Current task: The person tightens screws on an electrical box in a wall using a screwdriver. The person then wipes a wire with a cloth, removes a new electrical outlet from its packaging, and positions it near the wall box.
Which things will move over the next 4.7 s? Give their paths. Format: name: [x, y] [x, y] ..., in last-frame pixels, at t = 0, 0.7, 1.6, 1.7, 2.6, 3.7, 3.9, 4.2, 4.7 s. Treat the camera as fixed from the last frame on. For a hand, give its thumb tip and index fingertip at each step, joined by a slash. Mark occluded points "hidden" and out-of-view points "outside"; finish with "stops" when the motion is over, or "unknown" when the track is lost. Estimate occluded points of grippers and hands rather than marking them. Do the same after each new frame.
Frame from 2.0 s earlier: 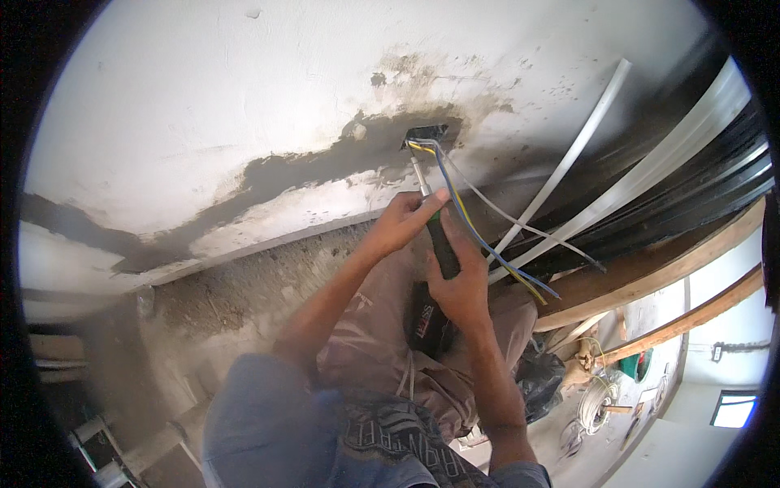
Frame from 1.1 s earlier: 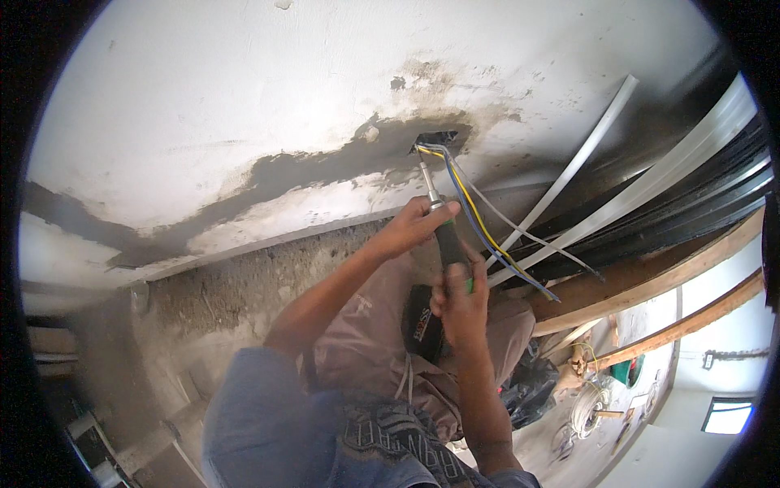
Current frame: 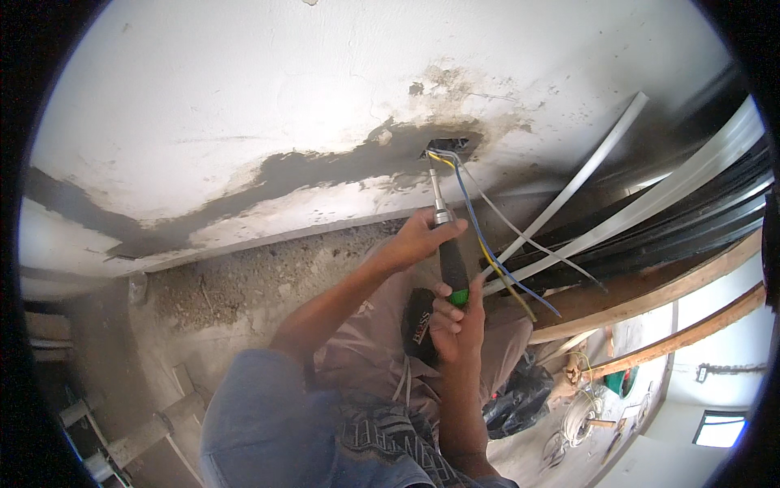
left hand: [466, 224]/[454, 234] [463, 221]/[457, 231] [460, 214]/[457, 222] [459, 214]/[454, 226] [451, 218]/[451, 214] [433, 218]/[424, 209] [436, 220]/[434, 220] [439, 224]/[438, 213] [438, 213]/[428, 218]
right hand: [457, 279]/[461, 262] [453, 281]/[470, 265] [445, 277]/[462, 252] [445, 274]/[456, 252] [442, 281]/[458, 264] [443, 279]/[465, 260] [428, 278]/[452, 259] [452, 278]/[447, 257] [448, 281]/[440, 263]

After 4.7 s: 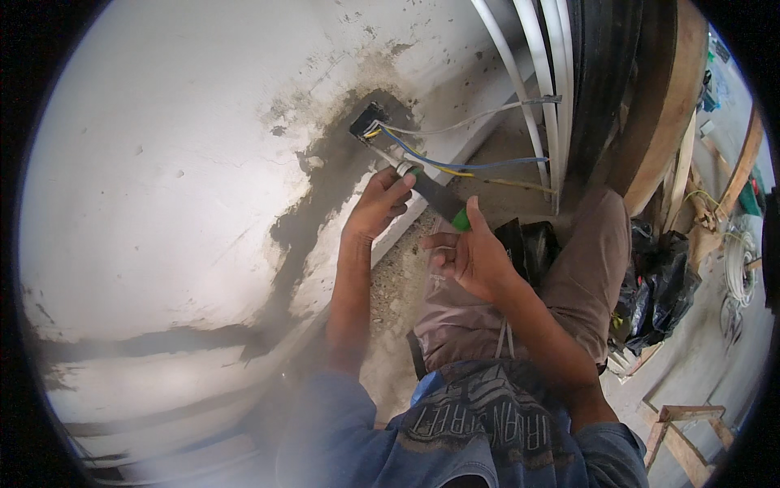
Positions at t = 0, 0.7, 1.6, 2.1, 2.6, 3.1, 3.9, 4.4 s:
green and black screwdriver: [427, 189] [422, 194] [425, 196] [415, 188] [406, 199] [410, 193] [421, 190] [404, 203]
left hand: [408, 170]/[415, 178] [405, 170]/[416, 174] [416, 177]/[423, 177] [422, 191]/[431, 176] [407, 177]/[424, 172] [427, 176]/[435, 170] [425, 181]/[436, 165] [405, 179]/[426, 170]
right hand: [451, 216]/[444, 205] [427, 221]/[434, 189] [446, 215]/[457, 184] [453, 215]/[451, 192] [448, 216]/[452, 198] [454, 213]/[460, 188] [465, 211]/[470, 193] [451, 225]/[456, 197]

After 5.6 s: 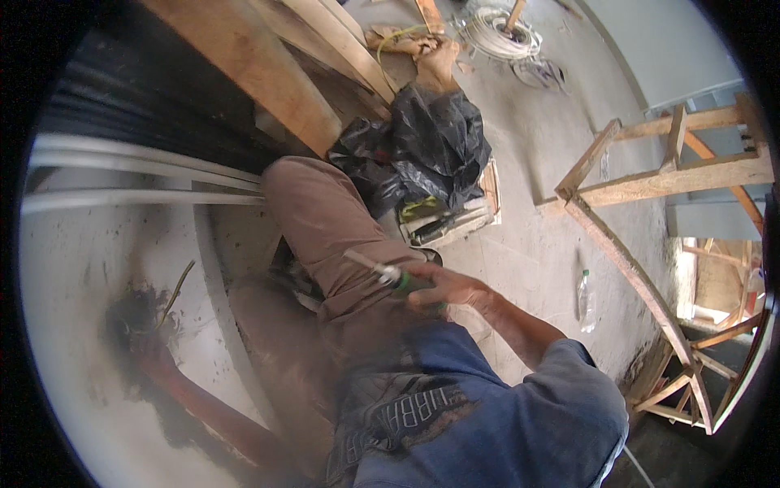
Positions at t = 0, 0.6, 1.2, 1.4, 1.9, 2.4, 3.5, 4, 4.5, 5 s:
green and black screwdriver: [396, 278] [470, 271] [478, 274] [481, 274] [481, 274] [481, 274] [481, 274] [481, 274] hidden hidden
yellow cloth: [420, 210] [420, 210] [420, 210] [420, 210] [420, 210] [420, 210] [418, 223] [469, 170] [257, 353] [219, 414]
left hand: [143, 342]/[135, 335] [137, 352]/[132, 349] [141, 342]/[138, 337] [137, 347]/[139, 340] [140, 349]/[141, 340] [142, 353]/[139, 343] [150, 348]/[138, 340] [217, 372]/[212, 359] [223, 421]/[224, 416] [240, 433]/[246, 431]
right hand: [408, 299]/[394, 286] [468, 281]/[474, 274] [466, 241]/[468, 234] [444, 214]/[446, 208] [424, 208]/[427, 201] [424, 210]/[427, 201] [428, 226]/[429, 216] [516, 146]/[481, 137] [247, 321]/[232, 309] [206, 407]/[215, 406]

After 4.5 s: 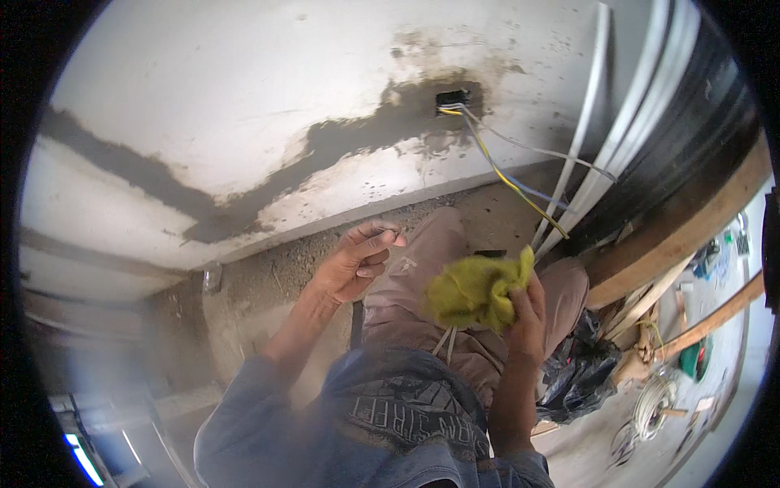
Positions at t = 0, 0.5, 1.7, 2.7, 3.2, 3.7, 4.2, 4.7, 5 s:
yellow cloth: [478, 290] [396, 225] [452, 226] [434, 245] [424, 258] [421, 267] [422, 281] stops
small metal screw: [395, 232] hidden [378, 268] [324, 265] [320, 268] [333, 267] [345, 258] [338, 253] [332, 247]
left hand: [387, 232]/[391, 233] [370, 250]/[379, 262] [370, 268]/[390, 283] [314, 263]/[333, 282] [309, 271]/[331, 289] [322, 271]/[344, 287] [332, 262]/[358, 273] [329, 261]/[354, 267] [324, 257]/[347, 262]
right hand: [512, 287]/[509, 262] [399, 210]/[393, 217] [440, 220]/[444, 216] [428, 241]/[432, 234] [411, 254]/[420, 249] [408, 260]/[417, 256] [408, 268]/[417, 268] stops

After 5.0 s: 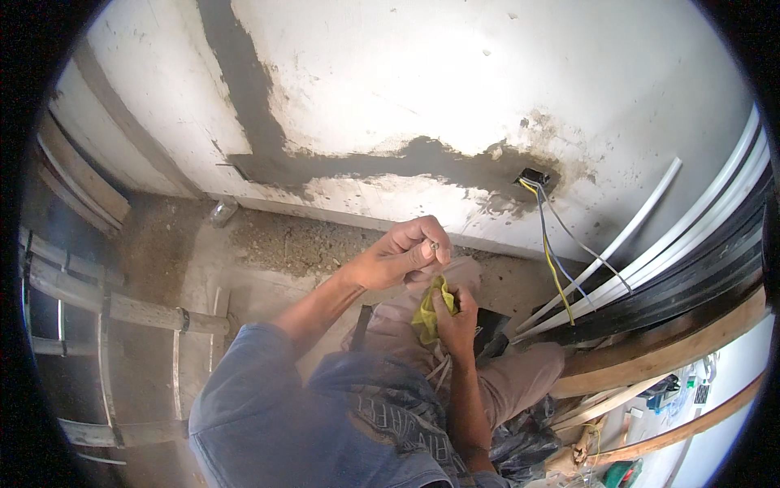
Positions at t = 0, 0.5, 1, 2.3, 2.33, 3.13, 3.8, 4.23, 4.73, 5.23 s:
yellow cloth: [434, 312] [482, 326] [476, 342] [437, 325] [440, 328] [472, 482] stops
small metal screw: [435, 244] [446, 237] [452, 234] hidden hidden hidden hidden hidden hidden hidden
left hand: [426, 248]/[438, 262] [425, 272]/[416, 267] [448, 237]/[455, 238] [488, 330]/[485, 329] [492, 334]/[487, 332] [485, 437]/[473, 424] [460, 330]/[455, 318] [404, 280]/[409, 266] [396, 266]/[395, 274] [396, 286]/[396, 279]
right hand: [437, 292]/[441, 294] [497, 311]/[497, 315] [498, 325]/[499, 321] [508, 347]/[497, 336] [511, 355]/[499, 345] [475, 441]/[486, 436] [442, 441]/[440, 445] [445, 431]/[460, 433] [464, 420]/[472, 412] [462, 434]/[468, 428]

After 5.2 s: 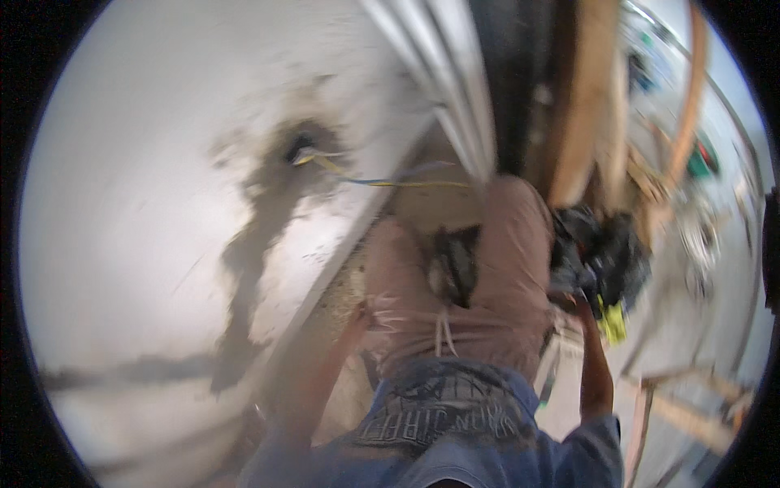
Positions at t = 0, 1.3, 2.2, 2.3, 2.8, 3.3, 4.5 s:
dark-handled pliers: hidden [624, 299] [464, 290] [468, 290] [460, 287] [507, 245] [366, 164]
bunch of blue, yellow and grey wires: [372, 182] [363, 174] [364, 173] [364, 174] [375, 181] [375, 180] [373, 198]
left hand: [373, 311]/[373, 303] [300, 174]/[300, 161] [311, 140]/[307, 142] [313, 139]/[308, 143] [324, 141]/[317, 145] [329, 136]/[321, 142] [315, 150]/[314, 147]
right hand: [562, 308]/[561, 297] [630, 298]/[625, 293] [496, 317]/[470, 302] [491, 327]/[464, 310] [465, 322]/[457, 316] [504, 260]/[507, 263] [372, 180]/[369, 187]

